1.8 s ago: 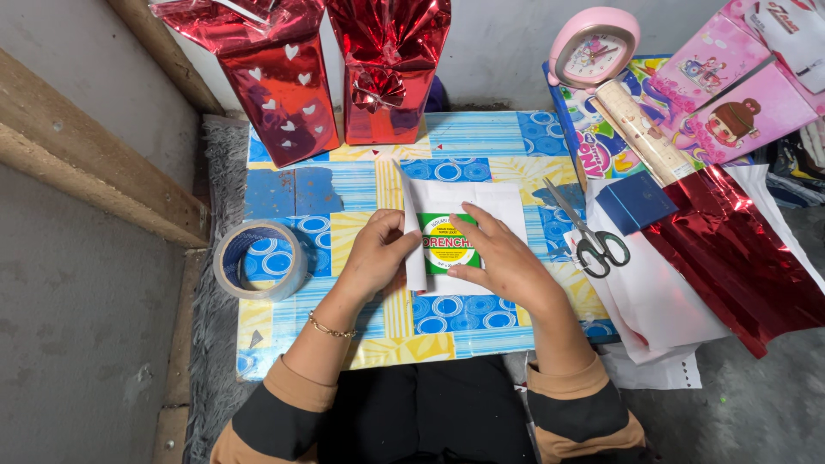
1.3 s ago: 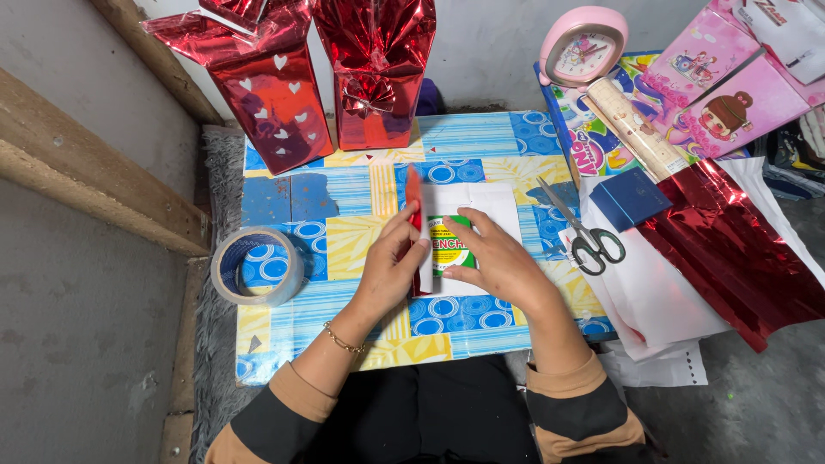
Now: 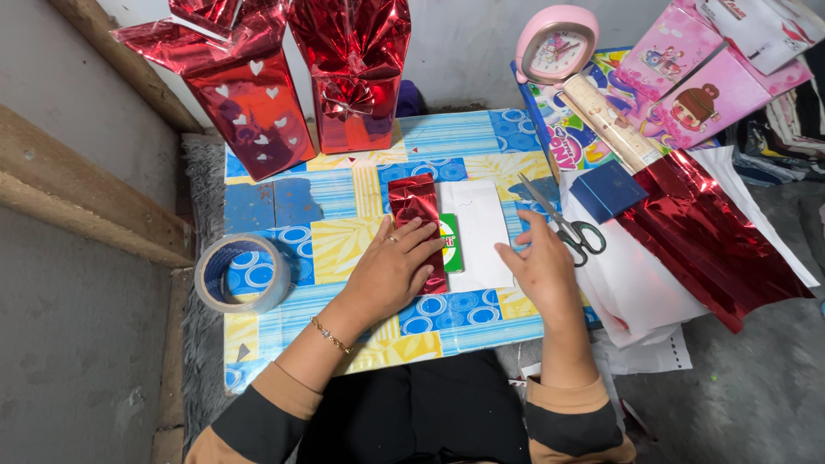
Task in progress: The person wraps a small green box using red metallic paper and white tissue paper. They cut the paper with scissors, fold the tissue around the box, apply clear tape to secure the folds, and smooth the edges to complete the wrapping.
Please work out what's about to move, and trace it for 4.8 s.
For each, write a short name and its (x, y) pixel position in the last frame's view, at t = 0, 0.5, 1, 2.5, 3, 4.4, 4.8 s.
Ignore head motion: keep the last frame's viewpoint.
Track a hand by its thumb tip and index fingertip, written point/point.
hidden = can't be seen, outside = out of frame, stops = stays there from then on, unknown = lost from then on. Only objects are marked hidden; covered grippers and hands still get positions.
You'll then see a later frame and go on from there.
red metallic wrapping sheet with white backing: (449, 236) (442, 233) (424, 232) (465, 225) (467, 264) (428, 213) (431, 213)
left hand: (429, 269)/(441, 241) (430, 271)/(437, 244) (419, 262)/(431, 247) (444, 251)/(422, 208) (439, 281)/(446, 271) (402, 246)/(401, 220) (404, 246)/(399, 222)
right hand: (500, 248)/(522, 215) (477, 241)/(476, 209) (435, 249)/(434, 215) (442, 252)/(455, 200) (466, 257)/(477, 245) (475, 244)/(482, 240) (476, 216)/(483, 215)

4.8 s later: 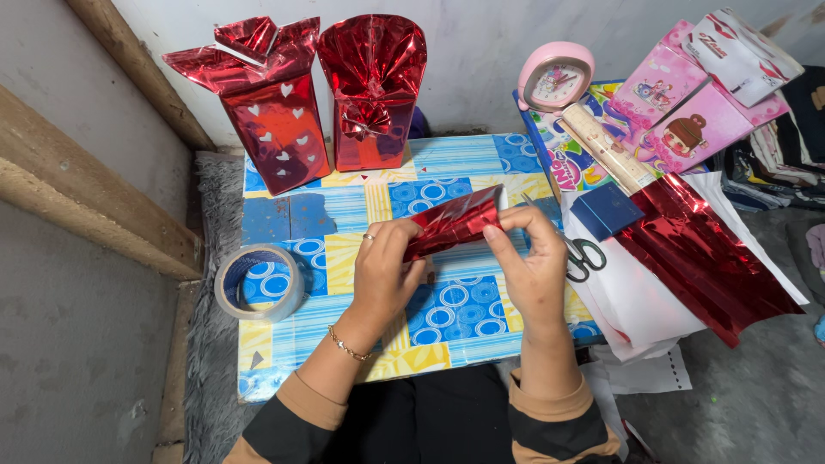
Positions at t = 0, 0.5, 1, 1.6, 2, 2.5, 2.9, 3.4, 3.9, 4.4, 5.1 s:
red metallic wrapping sheet with white backing: (447, 226) (442, 223) (452, 234) (427, 217) (416, 213) (419, 221) (424, 214) (390, 203) (393, 197) (422, 208) (425, 220)
left hand: (420, 257)/(417, 233) (426, 254)/(415, 222) (431, 263)/(430, 231) (416, 243)/(412, 215) (407, 231)/(400, 216) (416, 236)/(412, 219) (409, 231)/(423, 219) (379, 235)/(412, 197) (385, 228)/(420, 199) (418, 234)/(406, 198) (420, 238)/(413, 213)
right hand: (489, 229)/(496, 229) (514, 200)/(518, 170) (483, 187)/(492, 193) (487, 189)/(493, 165) (443, 239)/(451, 200) (444, 239)/(440, 210) (457, 258)/(449, 213) (413, 306)/(413, 253) (402, 294)/(404, 247) (472, 250)/(474, 223) (455, 268)/(465, 232)

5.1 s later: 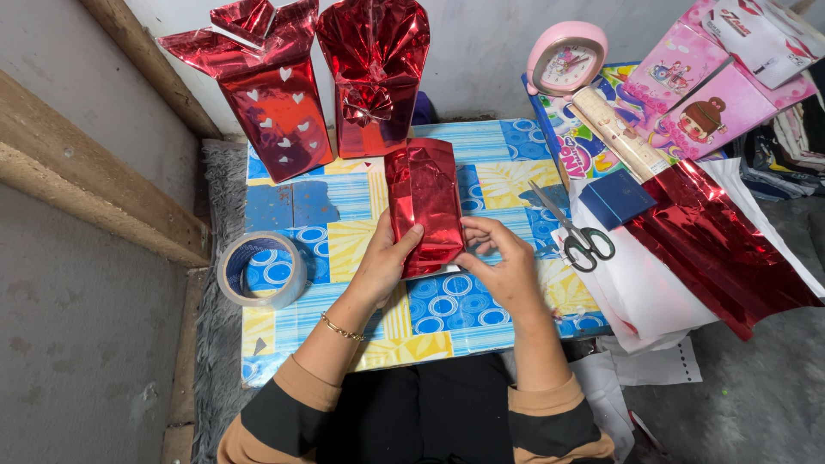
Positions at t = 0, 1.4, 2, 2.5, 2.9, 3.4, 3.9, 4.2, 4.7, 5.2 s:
red metallic wrapping sheet with white backing: (424, 208) (443, 200) (461, 216) (454, 209) (444, 206) (423, 207) (418, 208) (446, 223) (463, 244) (432, 210)
small green box: hidden (448, 218) (455, 233) (447, 229) (447, 227) hidden hidden hidden hidden hidden
left hand: (419, 226)/(413, 201) (426, 231)/(412, 192) (429, 233)/(430, 209) (425, 231)/(419, 203) (428, 232)/(410, 203) (430, 235)/(404, 206) (428, 234)/(408, 208) (443, 248)/(425, 211) (450, 266)/(446, 226) (424, 233)/(427, 200)
right hand: (456, 257)/(466, 219) (531, 215)/(490, 200) (456, 273)/(454, 196) (485, 232)/(520, 177) (486, 235)/(487, 206) (431, 242)/(432, 204) (434, 245)/(429, 204) (476, 196)/(474, 181) (488, 193)/(482, 189) (489, 199)/(482, 182)

